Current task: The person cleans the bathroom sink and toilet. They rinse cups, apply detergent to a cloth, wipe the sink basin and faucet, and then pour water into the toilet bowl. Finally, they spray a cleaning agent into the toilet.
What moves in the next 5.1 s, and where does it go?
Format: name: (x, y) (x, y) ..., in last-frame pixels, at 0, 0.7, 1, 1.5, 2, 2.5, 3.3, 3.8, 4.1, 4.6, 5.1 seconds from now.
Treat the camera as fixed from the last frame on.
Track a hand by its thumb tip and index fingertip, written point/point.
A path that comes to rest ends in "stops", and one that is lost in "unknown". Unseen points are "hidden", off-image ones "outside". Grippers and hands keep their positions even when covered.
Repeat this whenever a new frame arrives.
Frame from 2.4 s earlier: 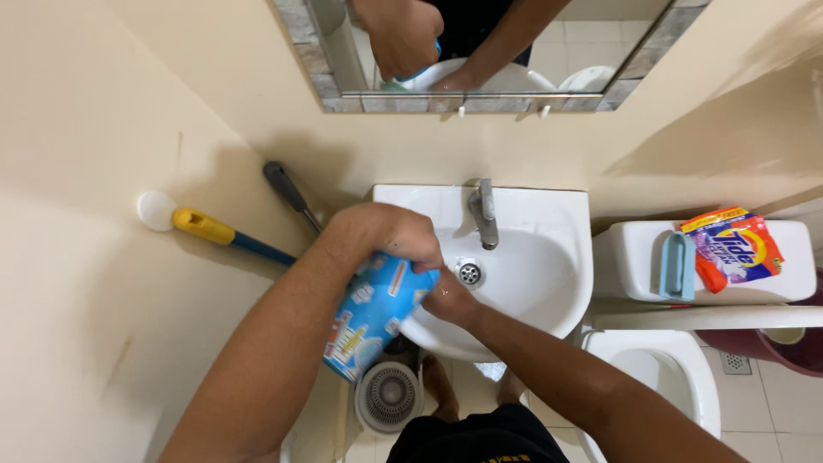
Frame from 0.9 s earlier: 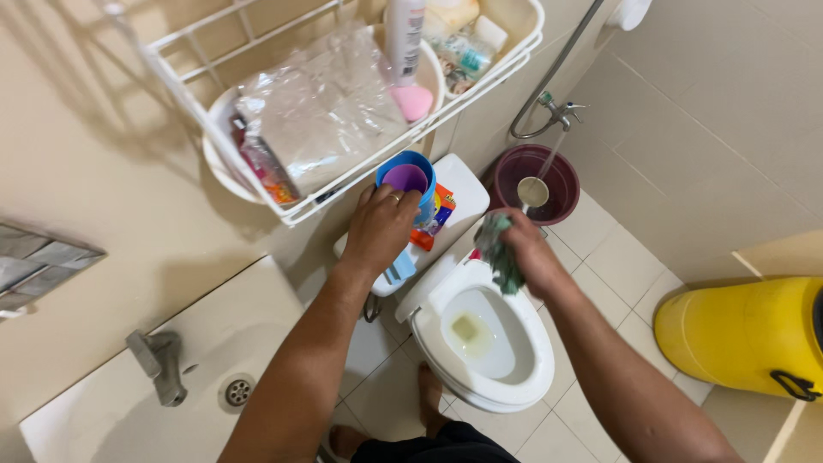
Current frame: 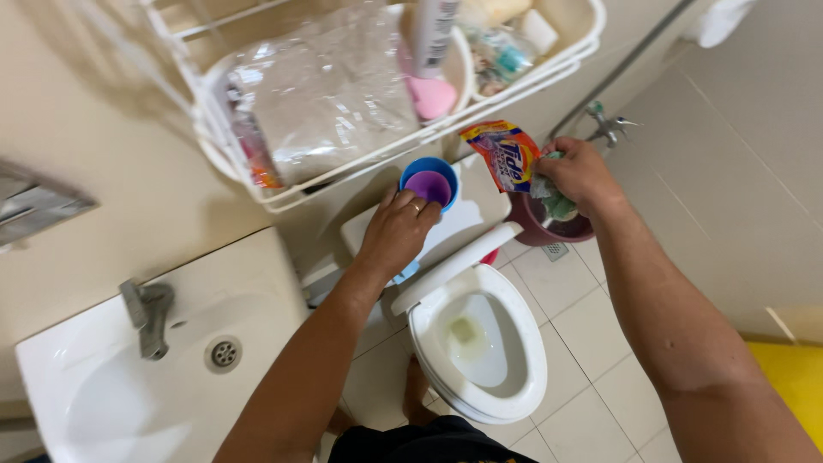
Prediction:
blue patterned cup with purple cup nested inside: (428, 189) (417, 217) (411, 220) (397, 218) stops
green cleaning cloth: (553, 193) (596, 214) (610, 222) (276, 304) (185, 356) (182, 385) (193, 369) (196, 371) (205, 365) (200, 370) (216, 368)
orange Tide detergent sachet: (504, 154) (541, 172) (524, 185) (161, 312) (77, 356) (111, 347) (123, 337) (106, 330) (125, 337) (109, 339) (111, 328)
left hand: (432, 220)/(434, 215) (424, 252)/(427, 235) (418, 250)/(411, 224) (170, 358)/(167, 331) (46, 421)/(41, 404) (79, 402)/(59, 404) (95, 382)/(90, 384) (77, 385)/(74, 371) (91, 387)/(86, 372) (74, 385)/(71, 371) (75, 391)/(68, 377)
right hand: (534, 165)/(538, 162) (583, 181)/(588, 179) (583, 188)/(587, 182) (271, 250)/(255, 262) (185, 320)/(160, 321) (166, 334)/(153, 331) (191, 313)/(167, 326) (195, 316)/(164, 328) (212, 309)/(176, 321) (207, 311)/(170, 328) (221, 309)/(186, 323)

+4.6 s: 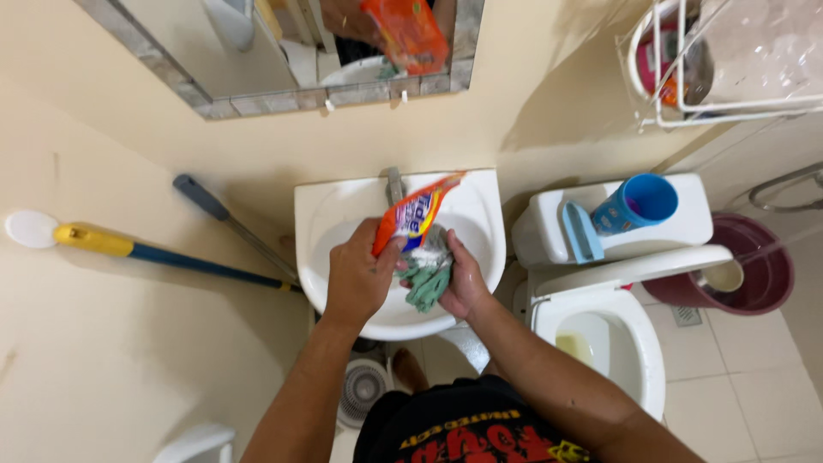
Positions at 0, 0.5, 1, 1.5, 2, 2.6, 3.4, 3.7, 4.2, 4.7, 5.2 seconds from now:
green cleaning cloth: (427, 274) (433, 279) (435, 282) (438, 287) (449, 278) (482, 244) (466, 257) (471, 259) (572, 282) (793, 395) (749, 339)
orange Tide detergent sachet: (414, 216) (423, 208) (434, 224) (422, 224) (427, 209) (420, 233) (409, 259) (396, 244) (525, 230) (745, 205) (688, 204)
left hand: (403, 237)/(397, 227) (406, 241)/(399, 229) (413, 247)/(410, 232) (403, 253)/(402, 245) (411, 241)/(411, 237) (373, 256)/(363, 254) (388, 246)/(390, 241) (374, 241)/(377, 238) (524, 223)/(537, 213) (770, 179)/(782, 174) (720, 168)/(730, 164)
right hand: (453, 229)/(413, 232) (458, 232)/(420, 234) (458, 240)/(427, 236) (461, 248)/(426, 243) (477, 233)/(436, 230) (462, 241)/(461, 227) (492, 218)/(456, 226) (497, 222)/(462, 228) (620, 250)/(577, 243) outside/(813, 358) (811, 316)/(750, 300)

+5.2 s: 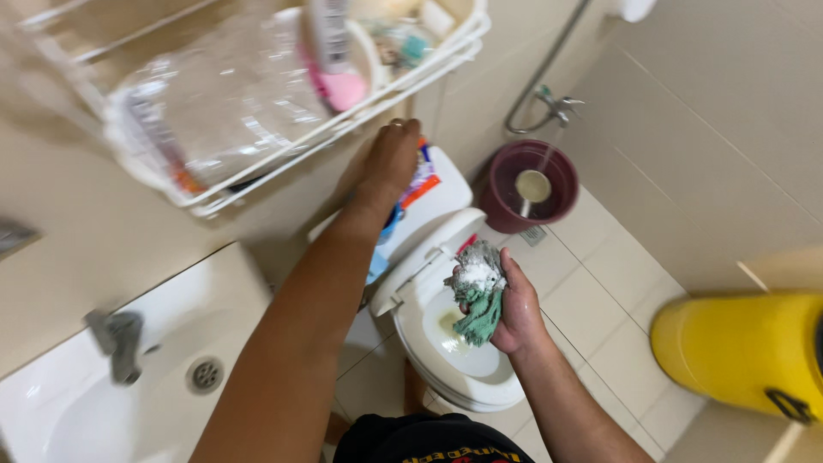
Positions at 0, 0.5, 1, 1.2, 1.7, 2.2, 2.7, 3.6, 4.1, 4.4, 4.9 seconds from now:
green cleaning cloth: (477, 292) (254, 336) (190, 374) (172, 385) (177, 358) (177, 366) (192, 358) (174, 362) (103, 319) (88, 325) (93, 345)
orange Tide detergent sachet: (419, 175) (400, 148) stops
chrome faucet lever: (100, 332) (90, 310) (92, 306) (102, 308) (102, 308) (102, 308) (102, 308) (99, 308) (97, 312) (117, 302) (98, 306)
left hand: (407, 142)/(415, 135) (96, 321)/(110, 312) (114, 317)/(123, 320) (122, 366)/(121, 363) (158, 344)/(172, 344) (163, 362)/(167, 366) (177, 342)/(200, 339) (174, 356)/(167, 334) (106, 324)/(109, 310) (99, 334)/(111, 316) (92, 348)/(93, 326)
right hand: (507, 250)/(466, 256) (238, 295)/(228, 309) (171, 336)/(169, 341) (170, 346)/(159, 347) (183, 365)/(168, 357) (188, 355)/(177, 353) (190, 337)/(185, 343) (126, 311)/(133, 305) (99, 336)/(118, 320) (147, 305)/(138, 294) (113, 316)/(117, 306)

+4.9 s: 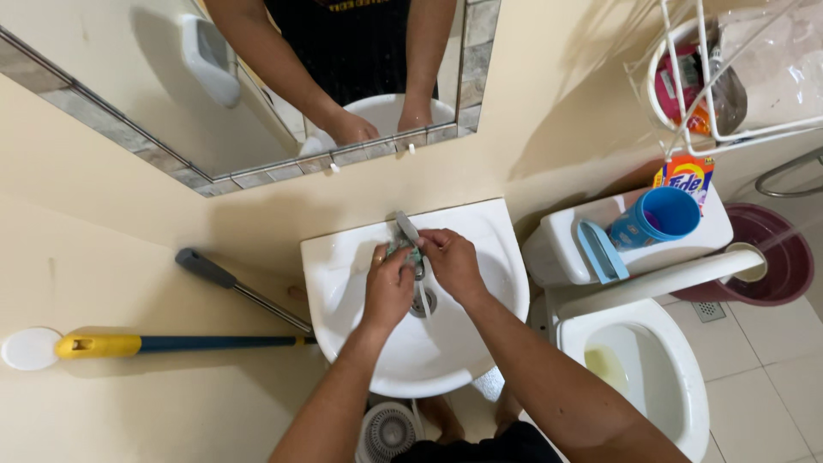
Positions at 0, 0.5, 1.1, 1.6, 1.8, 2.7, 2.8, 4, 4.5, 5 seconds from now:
green cleaning cloth: (408, 258) (425, 265) (438, 255) (437, 234) (475, 247) (482, 353) (492, 318) (355, 276) (372, 245) (331, 279)
left hand: (408, 261)/(412, 243) (416, 239)/(419, 224) (427, 225)/(423, 219) (397, 267)/(396, 259) (403, 311)/(406, 305) (491, 360)/(480, 335) (513, 326)/(495, 293) (350, 288)/(346, 261) (366, 271)/(370, 249) (343, 304)/(334, 281)
right hand: (420, 241)/(418, 235) (447, 242)/(434, 246) (431, 261)/(424, 245) (455, 256)/(447, 231) (495, 275)/(476, 248) (511, 288)/(508, 262) (502, 287)/(497, 255) (499, 272)/(493, 240) stops

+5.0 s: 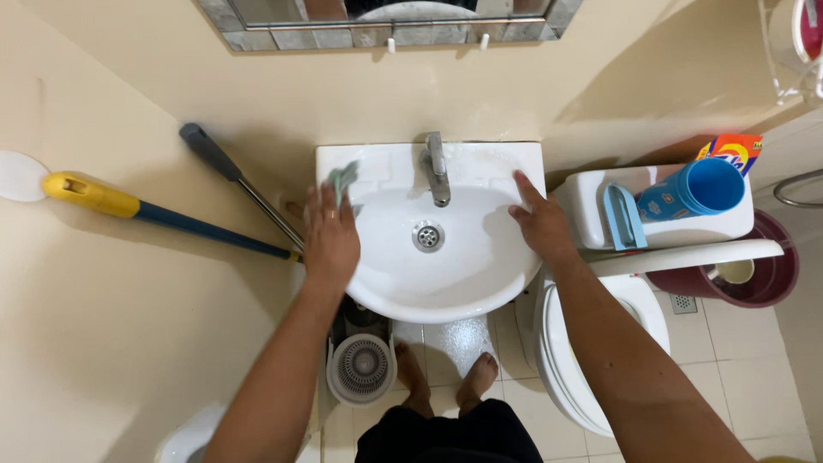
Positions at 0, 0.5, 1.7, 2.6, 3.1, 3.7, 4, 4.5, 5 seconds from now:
green cleaning cloth: (341, 181) (453, 260) (503, 198) (536, 192) (491, 247) (488, 285) (489, 286) (404, 264) (335, 200)
light blue scrub brush: (624, 219) (624, 219) (624, 219) (624, 219) (624, 219) (624, 219) (616, 202) (550, 181) (492, 157)
left hand: (349, 210)/(343, 185) (484, 286)/(480, 276) (494, 201)/(497, 189) (558, 253)/(545, 194) (462, 271)/(468, 252) (462, 292)/(476, 276) (493, 301)/(477, 287) (416, 274)/(415, 257) (347, 201)/(337, 187)
right hand: (512, 208)/(519, 171) (507, 208)/(518, 171) (537, 192)/(545, 174) (552, 184)/(545, 165) (495, 251)/(491, 239) (551, 229)/(536, 232) (611, 224)/(614, 205) (543, 188)/(560, 179) (483, 156)/(502, 160)

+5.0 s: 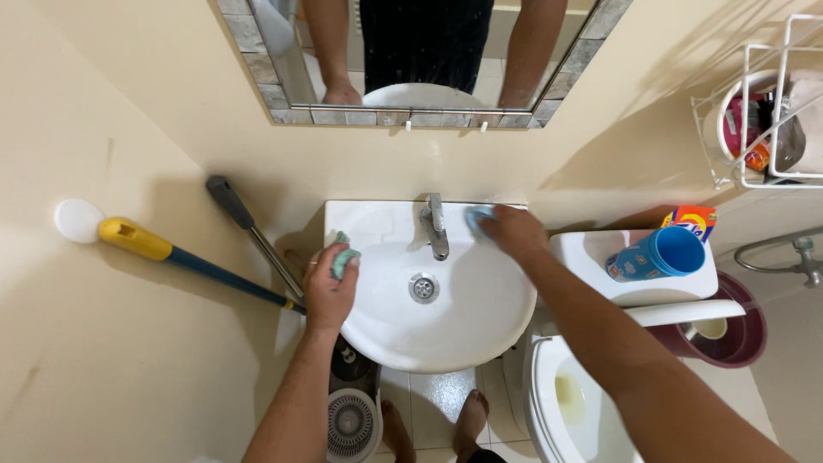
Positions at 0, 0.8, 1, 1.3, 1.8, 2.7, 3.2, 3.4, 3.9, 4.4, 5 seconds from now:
green cleaning cloth: (343, 257) (331, 258) (341, 266) (357, 281) (380, 228) (387, 258) (374, 266) (379, 268) (383, 275) (381, 282) (355, 284)
light blue scrub brush: (486, 221) (512, 226) (465, 209) (468, 214) (468, 221) (511, 212) (509, 225) (482, 230) (459, 219) (483, 246) (457, 213)
left hand: (355, 259)/(346, 245) (340, 258)/(334, 244) (347, 274)/(343, 256) (366, 287)/(361, 269) (389, 232)/(385, 216) (395, 266)/(392, 251) (384, 268)/(380, 254) (387, 266)/(384, 252) (392, 276)/(389, 261) (391, 280)/(388, 265) (364, 287)/(360, 272)
right hand: (478, 220)/(495, 224) (504, 225)/(522, 227) (466, 211)/(483, 217) (468, 216)/(484, 223) (465, 227)/(485, 231) (497, 218)/(511, 214) (508, 221)/(524, 226) (468, 213)/(482, 223) (457, 197)/(456, 209) (478, 216)/(476, 231) (413, 222)/(417, 205)

